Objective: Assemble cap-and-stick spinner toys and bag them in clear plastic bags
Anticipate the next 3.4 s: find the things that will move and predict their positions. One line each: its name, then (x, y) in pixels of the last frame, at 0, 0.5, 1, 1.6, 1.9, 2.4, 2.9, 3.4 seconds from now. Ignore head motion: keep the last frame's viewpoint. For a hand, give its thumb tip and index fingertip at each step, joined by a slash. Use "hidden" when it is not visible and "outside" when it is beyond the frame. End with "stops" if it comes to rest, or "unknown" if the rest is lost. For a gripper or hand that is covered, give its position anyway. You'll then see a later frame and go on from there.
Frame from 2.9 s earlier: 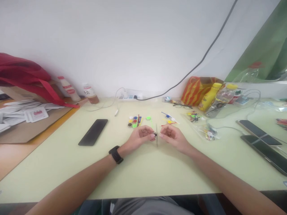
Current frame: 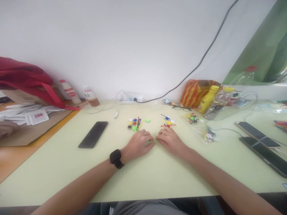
green plastic cap: (148, 120) (148, 120) (148, 120) (149, 126) (151, 133) stops
thin green stick: (153, 142) (144, 134) (137, 127) (143, 125) (145, 129) (145, 131) (144, 133) (146, 133)
left hand: (155, 143)/(155, 144) (144, 130)/(145, 131) (139, 126)/(141, 127) (139, 125)/(141, 126) (140, 126)/(143, 129) (147, 131)/(150, 131) (146, 134)/(149, 135) (148, 134)/(150, 135)
right hand: (159, 139)/(157, 142) (161, 135)/(159, 134) (160, 139)/(161, 141) (161, 139)/(161, 142) (161, 141)/(156, 133) (161, 135)/(158, 128) (160, 140)/(156, 133) (161, 136)/(158, 137)

